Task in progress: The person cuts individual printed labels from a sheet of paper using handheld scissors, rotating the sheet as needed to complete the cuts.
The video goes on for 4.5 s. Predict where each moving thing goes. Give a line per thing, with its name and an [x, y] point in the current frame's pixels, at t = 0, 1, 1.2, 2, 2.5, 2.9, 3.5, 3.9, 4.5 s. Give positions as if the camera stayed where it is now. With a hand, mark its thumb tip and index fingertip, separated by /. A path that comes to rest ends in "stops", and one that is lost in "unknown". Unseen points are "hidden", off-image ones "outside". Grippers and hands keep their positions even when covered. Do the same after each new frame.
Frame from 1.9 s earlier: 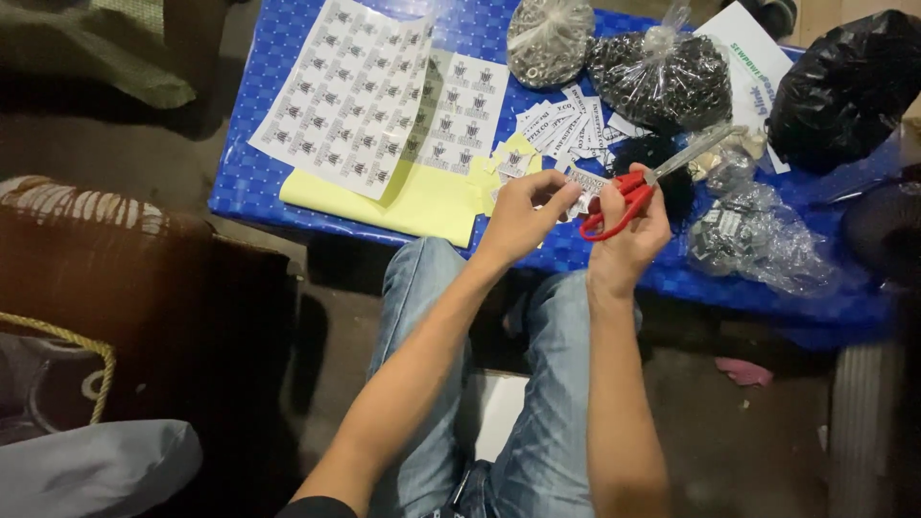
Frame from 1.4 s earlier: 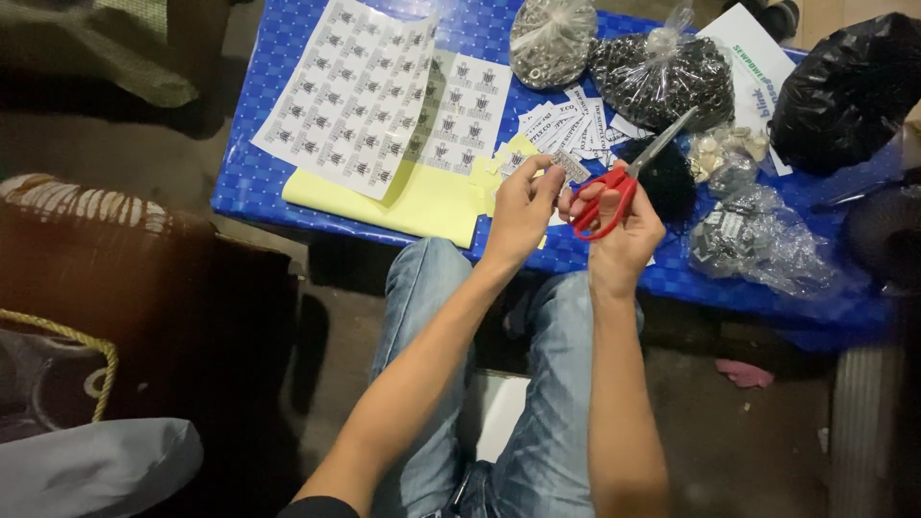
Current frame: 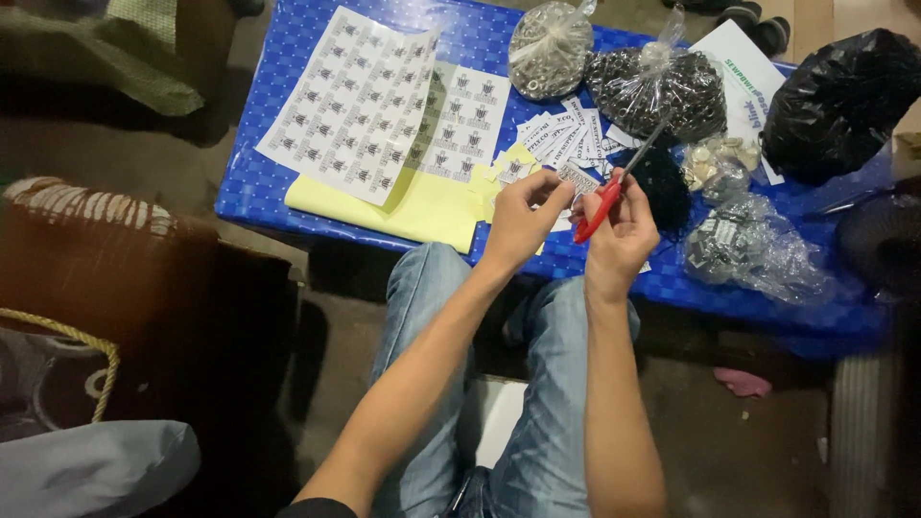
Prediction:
red-handled scissors: [619, 178] [621, 172] [622, 170] [631, 167] [592, 205] [597, 207] stops
right hand: [587, 194]/[617, 170] [590, 185]/[620, 165] [592, 184]/[620, 163] [599, 182]/[625, 162] [564, 225]/[564, 195] [567, 228]/[565, 234] [582, 224]/[580, 242] [583, 222]/[563, 237] [591, 225]/[565, 238]

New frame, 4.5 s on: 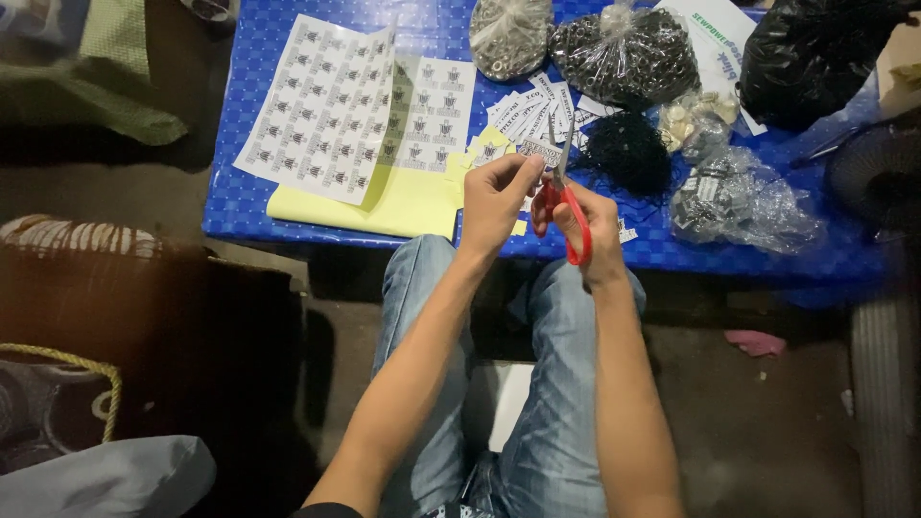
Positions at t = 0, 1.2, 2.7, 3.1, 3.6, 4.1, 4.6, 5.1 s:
left hand: [541, 157]/[547, 177] [541, 163]/[541, 181] [544, 167]/[534, 195] stops
right hand: [551, 201]/[534, 218] [555, 204]/[537, 218] [545, 181]/[525, 215] [552, 191]/[529, 213] stops

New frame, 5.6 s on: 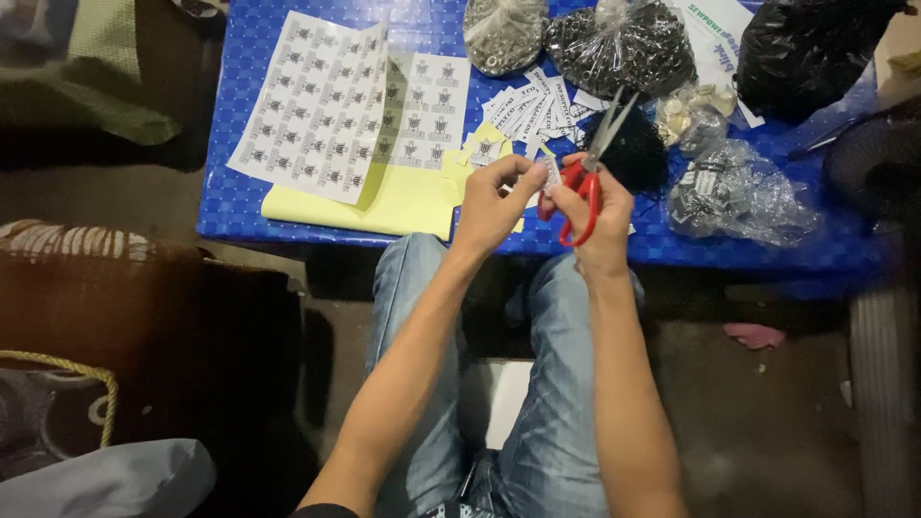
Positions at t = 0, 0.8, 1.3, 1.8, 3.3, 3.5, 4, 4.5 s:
red-handled scissors: [590, 165] [598, 162] [550, 190] [539, 191] stops
small printed paper label: [547, 170] [549, 160] [509, 143] [521, 140] stops
left hand: [543, 171]/[542, 182] [548, 174]/[542, 192] [517, 147]/[520, 179] [524, 152]/[520, 181] [526, 159]/[530, 175] [528, 156]/[530, 177] stops
right hand: [547, 191]/[563, 165] [557, 171]/[576, 152] [524, 201]/[528, 172] [508, 213]/[520, 212] [511, 203]/[519, 211] stops

